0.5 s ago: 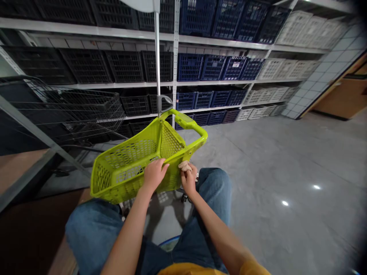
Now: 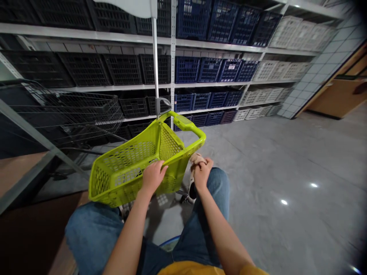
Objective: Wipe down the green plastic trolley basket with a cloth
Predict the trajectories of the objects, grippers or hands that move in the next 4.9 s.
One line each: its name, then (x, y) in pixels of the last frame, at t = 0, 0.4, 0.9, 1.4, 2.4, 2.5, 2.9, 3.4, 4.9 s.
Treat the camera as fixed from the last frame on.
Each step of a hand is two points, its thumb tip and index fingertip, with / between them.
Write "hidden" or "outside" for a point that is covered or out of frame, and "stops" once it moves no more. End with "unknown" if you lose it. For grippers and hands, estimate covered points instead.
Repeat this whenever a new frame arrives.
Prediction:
green plastic shopping trolley: (146, 160) (144, 160) (141, 161) (144, 160) (146, 159) (146, 158) (146, 158) (146, 158) (147, 151)
beige cleaning cloth: (197, 160) (199, 151) (192, 154) (181, 157) (184, 153) (185, 153) (189, 154) (174, 162) (170, 162)
left hand: (166, 166)/(164, 162) (166, 167)/(164, 163) (166, 168)/(164, 164) (167, 167)/(164, 163) (159, 170)/(156, 169) (159, 169)/(156, 168) (159, 169)/(157, 169) (159, 169)/(157, 168) (158, 162)/(155, 158)
right hand: (198, 164)/(195, 165) (192, 157)/(195, 151) (192, 157)/(191, 154) (180, 163)/(177, 159) (179, 161)/(177, 154) unknown

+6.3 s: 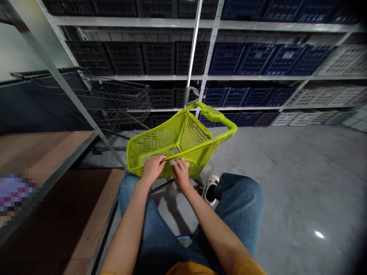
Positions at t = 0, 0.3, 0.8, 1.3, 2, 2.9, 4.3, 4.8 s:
beige cleaning cloth: (177, 161) (198, 160) (182, 149) (180, 159) (168, 159) (178, 161) (173, 161) (200, 150)
right hand: (176, 167)/(171, 164) (196, 164)/(193, 161) (179, 157)/(176, 150) (180, 159)/(177, 155) (168, 162)/(168, 158) (180, 158)/(180, 155) (173, 159)/(173, 157) (199, 148)/(198, 144)

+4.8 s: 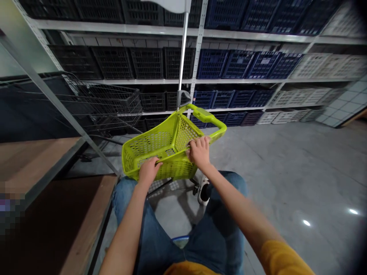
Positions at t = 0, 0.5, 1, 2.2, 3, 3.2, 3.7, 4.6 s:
beige cleaning cloth: (190, 150) (198, 151) (162, 166) (194, 150) (195, 149) (168, 159) (201, 151) (185, 162)
right hand: (189, 148)/(188, 144) (195, 147)/(195, 143) (161, 163)/(162, 160) (193, 149)/(194, 145) (192, 149)/(192, 145) (168, 160)/(169, 156) (202, 146)/(199, 143) (183, 168)/(180, 166)

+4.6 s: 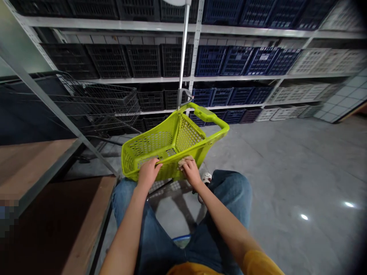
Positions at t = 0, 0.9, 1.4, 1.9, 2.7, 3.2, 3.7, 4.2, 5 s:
beige cleaning cloth: (184, 162) (178, 168) (180, 168) (186, 171) (172, 176) (196, 158) (190, 166) (184, 173) (170, 171)
left hand: (161, 164)/(159, 163) (163, 162)/(161, 160) (164, 164)/(161, 156) (164, 164)/(162, 156) (164, 164)/(161, 156) (168, 169)/(173, 159) (177, 165)/(182, 155) (173, 168)/(179, 160) (157, 175)/(162, 166)
right hand: (182, 168)/(179, 166) (182, 169)/(181, 165) (182, 169)/(182, 166) (189, 168)/(189, 166) (176, 175)/(175, 172) (196, 159)/(199, 156) (192, 166)/(192, 164) (186, 174)/(186, 170) (173, 173)/(170, 168)

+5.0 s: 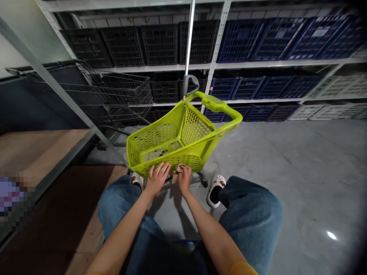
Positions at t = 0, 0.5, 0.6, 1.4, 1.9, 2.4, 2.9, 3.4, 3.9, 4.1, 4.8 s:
beige cleaning cloth: (178, 171) (173, 167) (180, 166) (171, 159) (174, 152) (178, 160) (192, 150) (199, 145) (198, 147) (188, 154) (190, 152)
left hand: (164, 175)/(171, 166) (155, 169)/(160, 159) (154, 169)/(157, 158) (160, 169)/(165, 158) (167, 170)/(164, 157) (171, 174)/(169, 161) (174, 175)/(171, 161) stops
right hand: (181, 174)/(179, 169) (175, 171)/(172, 166) (183, 167)/(182, 161) (175, 167)/(169, 161) (177, 158)/(173, 152) (177, 168)/(175, 163) (191, 156)/(186, 149) (198, 149)/(193, 143) (196, 150)/(194, 143) (186, 159)/(183, 154) (189, 157)/(186, 152)

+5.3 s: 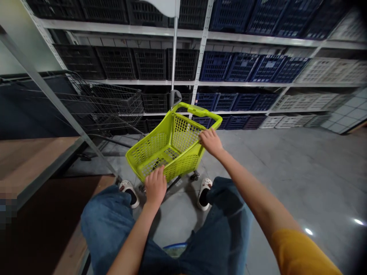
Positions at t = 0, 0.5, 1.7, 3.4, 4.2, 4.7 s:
beige cleaning cloth: (202, 137) (174, 159) (181, 156) hidden (169, 175) (185, 159)
left hand: (163, 176)/(164, 166) (162, 177)/(162, 167) (162, 176)/(163, 173) (162, 179)/(164, 174) (159, 179)/(160, 174) (159, 179)/(161, 174)
right hand: (200, 140)/(197, 137) (173, 164)/(170, 161) (184, 161)/(179, 154) unknown

